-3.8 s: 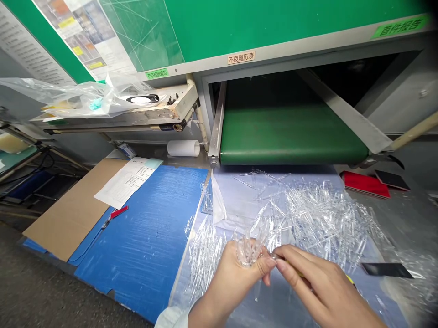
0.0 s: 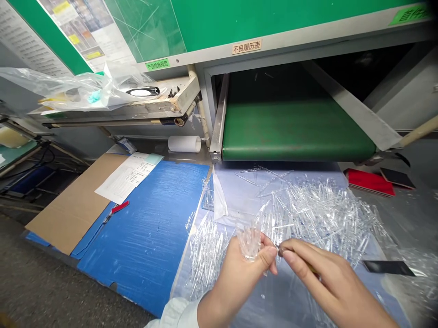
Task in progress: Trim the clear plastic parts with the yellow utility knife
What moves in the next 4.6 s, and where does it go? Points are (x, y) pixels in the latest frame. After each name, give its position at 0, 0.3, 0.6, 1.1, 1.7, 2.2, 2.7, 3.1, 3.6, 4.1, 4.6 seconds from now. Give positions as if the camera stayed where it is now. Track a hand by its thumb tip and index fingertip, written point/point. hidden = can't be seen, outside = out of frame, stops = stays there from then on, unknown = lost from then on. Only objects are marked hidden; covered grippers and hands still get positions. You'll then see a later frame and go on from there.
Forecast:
yellow utility knife: (307, 265) (309, 268) (309, 269) (315, 259) (310, 259) (341, 308) (346, 283) (361, 299) (336, 258) (311, 282) (300, 291)
bundle of clear plastic parts: (250, 242) (252, 250) (252, 249) (252, 249) (262, 254) (254, 215) (259, 213) (256, 221) (269, 252) (246, 228) (250, 224)
clear plastic part: hidden hidden hidden hidden hidden hidden hidden hidden (303, 228) (279, 251) (274, 252)
left hand: (277, 244)/(273, 255) (282, 250)/(276, 260) (281, 250)/(275, 263) (281, 252)/(276, 264) (292, 261)/(283, 287) (255, 220)/(255, 222) (260, 217)/(255, 215) (272, 230)/(271, 234) (301, 268)/(291, 271) (273, 222)/(269, 225) (272, 227)/(272, 225)
right hand: (283, 251)/(283, 271) (285, 259)/(281, 274) (283, 259)/(281, 275) (286, 256)/(282, 260) (276, 255)/(280, 266) (325, 296)/(323, 306) (337, 276)/(332, 291) (340, 253)/(327, 255) (318, 221)/(311, 227) (287, 253)/(291, 266) (274, 262)/(281, 283)

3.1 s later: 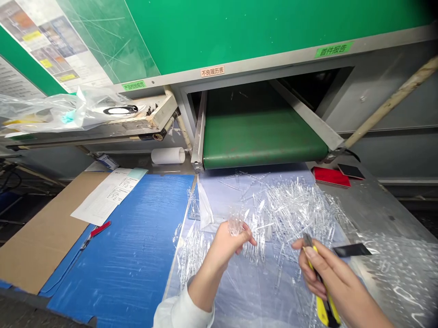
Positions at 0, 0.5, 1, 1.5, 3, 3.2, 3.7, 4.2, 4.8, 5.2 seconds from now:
yellow utility knife: (321, 282) (295, 248) (278, 274) (269, 284) (275, 256) (278, 259) (278, 260) (273, 256) (285, 240) (268, 219)
bundle of clear plastic parts: (236, 225) (244, 252) (222, 233) (228, 228) (232, 252) (232, 254) (234, 257) (233, 258) (241, 263) (246, 307)
clear plastic part: hidden (270, 225) (252, 250) (248, 252) (248, 243) (249, 243) hidden hidden hidden hidden
left hand: (250, 231)/(250, 235) (269, 262)/(264, 267) (244, 223)/(243, 227) (246, 229)/(247, 227) (255, 252)/(251, 262) (254, 253)/(250, 266) (256, 256)/(250, 268) (256, 257)/(246, 271) (273, 279)/(265, 277) outside
right hand: (302, 243)/(295, 248) (279, 218)/(277, 224) (257, 251)/(264, 263) (246, 261)/(256, 280) (263, 257)/(259, 256) (263, 260)/(259, 261) (261, 258)/(256, 262) (260, 257)/(255, 256) (259, 240)/(260, 230) (248, 217)/(248, 215)

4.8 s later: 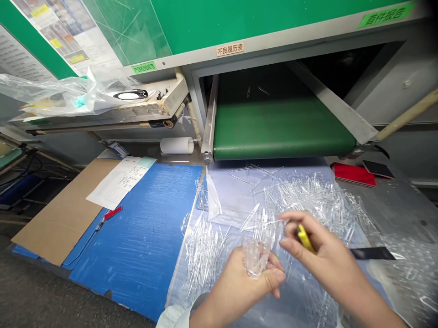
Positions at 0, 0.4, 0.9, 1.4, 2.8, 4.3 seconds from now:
yellow utility knife: (305, 238) (280, 214) (287, 208) (290, 279) (293, 254) hidden
bundle of clear plastic parts: (255, 257) (256, 300) (228, 243) (235, 222) (247, 242) (247, 244)
clear plastic part: hidden hidden (257, 205) (258, 250) (263, 241) hidden
left hand: (291, 276)/(280, 273) outside (249, 246)/(245, 252) (258, 223)/(258, 226) (267, 242)/(265, 249) (272, 253)/(258, 260)
right hand: (275, 236)/(276, 225) (259, 211)/(259, 209) (263, 211)/(264, 209) (254, 262)/(266, 281) (272, 246)/(267, 251) unknown

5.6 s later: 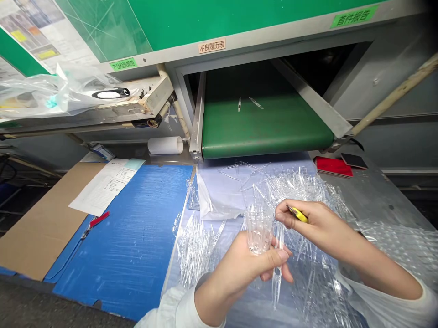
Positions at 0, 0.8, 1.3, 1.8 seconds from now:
yellow utility knife: (298, 214) (293, 254) (294, 254) hidden
bundle of clear plastic parts: (259, 231) (245, 237) (247, 243) (270, 270)
clear plastic part: (278, 262) (261, 235) (264, 229) hidden
left hand: (290, 252)/(289, 257) (271, 241)/(266, 246) (273, 242)/(266, 255) (289, 266)/(275, 274)
right hand: (273, 211)/(284, 223) (276, 249)/(269, 254) (276, 249)/(271, 257) unknown

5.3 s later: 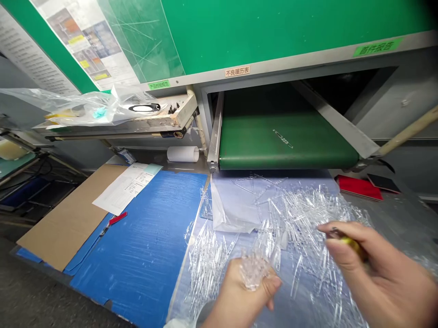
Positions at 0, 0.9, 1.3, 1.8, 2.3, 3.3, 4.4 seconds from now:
yellow utility knife: (349, 244) (311, 153) (298, 147) (306, 283) (307, 288) (298, 275) (311, 266)
bundle of clear plastic parts: (253, 270) (249, 250) (238, 236) (239, 235) (234, 236) (248, 260) (265, 263)
clear plastic part: (283, 138) (283, 138) (282, 140) (272, 244) (264, 248) (267, 256) hidden
left hand: (288, 279)/(276, 294) (275, 265)/(274, 267) (260, 249)/(252, 246) (266, 234)/(264, 236) (263, 243)/(261, 243) (279, 260)/(268, 268) (301, 280)/(289, 292)
right hand: (314, 244)/(316, 234) (302, 146)/(296, 154) (290, 142)/(284, 156) (291, 266)/(270, 261) (295, 290)/(273, 251) (282, 273)/(280, 283) (286, 256)/(296, 271)

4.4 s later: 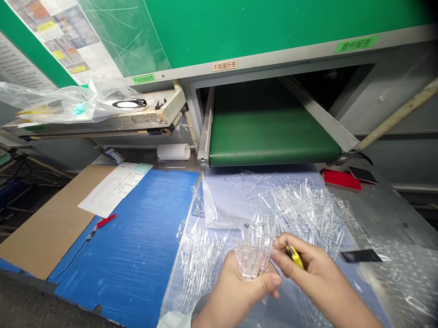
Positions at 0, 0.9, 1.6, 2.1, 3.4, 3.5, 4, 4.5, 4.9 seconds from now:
yellow utility knife: (294, 255) (312, 270) (307, 275) (305, 260) (286, 270) (287, 254) (291, 263) (289, 261) (307, 262)
bundle of clear plastic parts: (252, 255) (240, 258) (261, 252) (258, 252) (236, 234) (239, 237) (242, 247) (242, 249) (246, 255)
clear plastic part: hidden hidden (282, 284) (277, 273) (259, 265) (260, 264) (262, 249) (261, 249) hidden
left hand: (285, 269)/(274, 281) (266, 274)/(254, 276) (289, 278)/(289, 284) (284, 278)/(281, 283) (259, 239)/(258, 241) (261, 245)/(262, 247) (266, 250)/(265, 266) (269, 259)/(269, 276) (275, 267)/(274, 286)
right hand: (272, 247)/(281, 261) (279, 252)/(287, 261) (280, 243)/(283, 258) (279, 235)/(275, 241) (269, 264)/(265, 273) (277, 255)/(270, 262) (270, 259)/(265, 261) (279, 249)/(273, 250) (280, 253)/(288, 261)

